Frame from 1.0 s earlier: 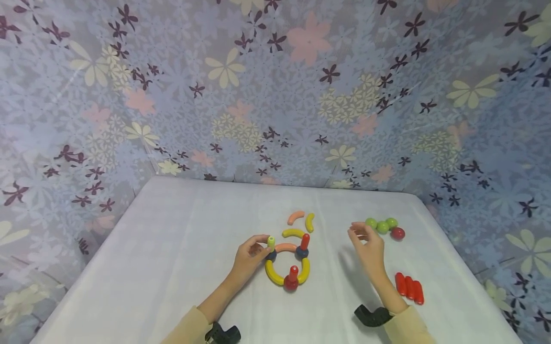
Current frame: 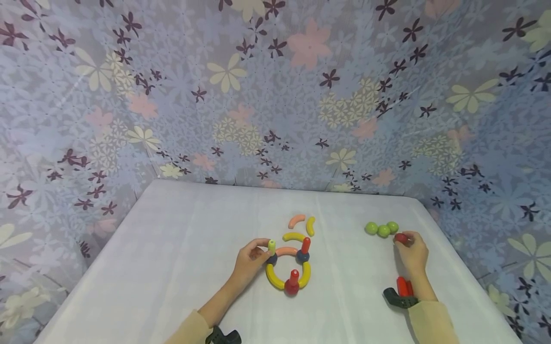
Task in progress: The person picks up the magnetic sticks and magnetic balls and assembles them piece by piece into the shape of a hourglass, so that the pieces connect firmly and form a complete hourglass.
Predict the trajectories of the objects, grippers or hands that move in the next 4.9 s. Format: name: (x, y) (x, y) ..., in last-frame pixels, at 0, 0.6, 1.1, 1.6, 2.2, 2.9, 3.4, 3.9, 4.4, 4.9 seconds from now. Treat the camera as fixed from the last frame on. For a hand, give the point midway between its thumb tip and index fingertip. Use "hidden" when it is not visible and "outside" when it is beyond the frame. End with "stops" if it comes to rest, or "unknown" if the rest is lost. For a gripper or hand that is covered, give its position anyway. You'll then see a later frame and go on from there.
red magnetic ball: (400, 239) (376, 227) (332, 237) (299, 261) (295, 264) (290, 255) (287, 254) (287, 254) (299, 259) (293, 255)
left hand: (280, 246) (280, 246) (279, 246) (279, 246) (280, 247) (286, 256) (286, 255) (287, 256) (286, 265) (281, 243)
right hand: (407, 236) (382, 223) (336, 234) (302, 258) (299, 264) (294, 257) (294, 257) (295, 262) (308, 262) (303, 257)

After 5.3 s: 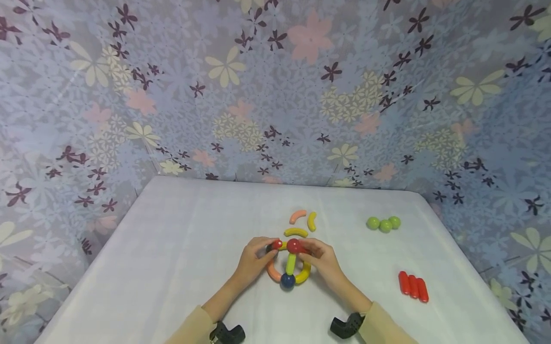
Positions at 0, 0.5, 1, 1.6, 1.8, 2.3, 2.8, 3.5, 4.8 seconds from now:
red magnetic stick: (423, 290) (423, 290) (423, 290) (423, 290) (423, 290) (423, 290) (423, 290) (424, 289) (300, 226)
right hand: (304, 246) (300, 245) (304, 243) (343, 240) (365, 247) (433, 268) (440, 278) (432, 278) (309, 217)

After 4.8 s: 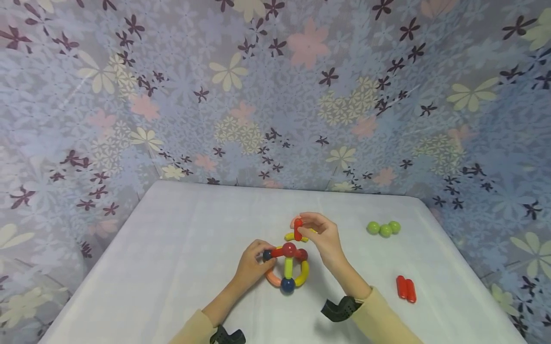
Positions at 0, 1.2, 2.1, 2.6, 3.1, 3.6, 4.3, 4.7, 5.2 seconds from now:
red magnetic stick: (298, 229) (286, 236) (285, 237) (285, 236) (285, 236) (285, 236) (284, 235) stops
red magnetic stick: (411, 290) (411, 290) (411, 290) (411, 290) (411, 290) (413, 297) (369, 245) (320, 227) (296, 235)
left hand: (284, 253) (292, 228) (296, 234) (296, 233) (296, 233) (296, 234) (293, 233) stops
right hand: (308, 221) (315, 228) (392, 226) (394, 227) (417, 265) (420, 285) (376, 236) (328, 220) (302, 227)

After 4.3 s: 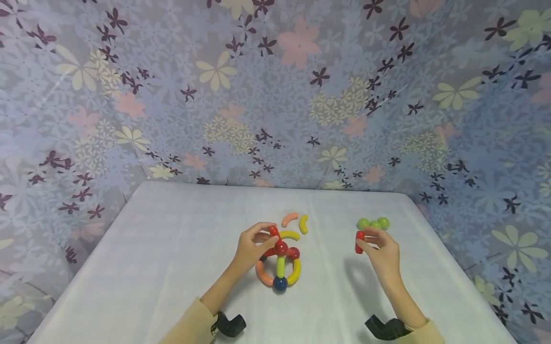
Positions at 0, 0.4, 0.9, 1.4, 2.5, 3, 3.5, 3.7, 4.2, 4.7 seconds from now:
red magnetic stick: (359, 242) (311, 226) (288, 234) stops
green magnetic ball: (363, 224) (363, 224) (363, 224) (363, 224) (358, 223) (348, 218) (309, 208) (293, 209) (269, 221) (267, 223)
right hand: (366, 233) (319, 218) (294, 225) (312, 213) (364, 217) (352, 214) (314, 205) (299, 206) (275, 218) (275, 218)

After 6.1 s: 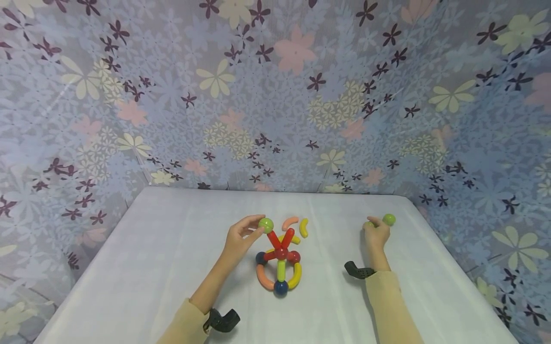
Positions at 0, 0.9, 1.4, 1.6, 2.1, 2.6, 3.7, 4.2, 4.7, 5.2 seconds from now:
green magnetic ball: (368, 226) (323, 205) (296, 223) (296, 223) (296, 224) stops
yellow curved magnetic stick: (303, 227) (303, 227) (303, 227) (303, 227) (303, 227) (303, 227) (306, 207) (283, 205) (279, 211) (282, 216)
right hand: (373, 220) (327, 200) (299, 217) (297, 219) (310, 210) (308, 227) (319, 208) (299, 204) (294, 209) (295, 211)

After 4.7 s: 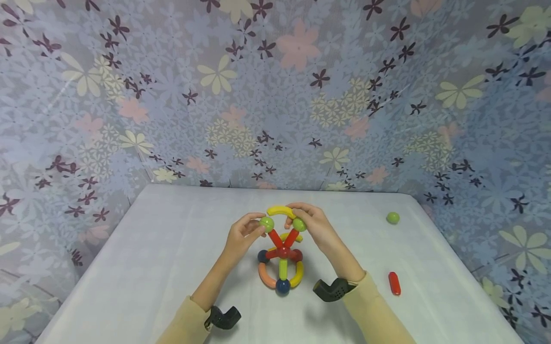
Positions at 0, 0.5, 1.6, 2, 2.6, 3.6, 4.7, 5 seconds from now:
magnetic ring base with three sticks: (282, 269) (282, 269) (283, 276) (286, 278) (288, 279) (286, 274) stops
red magnetic ball: (284, 252) (284, 252) (287, 258) (291, 259) (292, 261) (289, 256) stops
red magnetic stick: (275, 238) (275, 238) (277, 248) (280, 252) (285, 257) (282, 253) stops
red magnetic stick: (394, 283) (394, 283) (393, 283) (393, 283) (355, 261) (301, 247) (297, 243) (297, 243)
green magnetic ball: (267, 224) (267, 225) (266, 239) (269, 243) (274, 248) stops
green magnetic ball: (300, 224) (303, 224) (300, 224) (301, 226) (300, 225) (291, 219) (282, 217) (283, 216)
yellow curved magnetic stick: (281, 210) (284, 215) (280, 222) (281, 224) (281, 227) (274, 227) (269, 226) (270, 225)
left hand: (273, 220) (273, 220) (275, 231) (281, 238) (287, 239) (286, 235) (280, 226) (280, 225)
right hand: (297, 208) (297, 209) (373, 244) (395, 270) (362, 250) (307, 239) (345, 210) (376, 205)

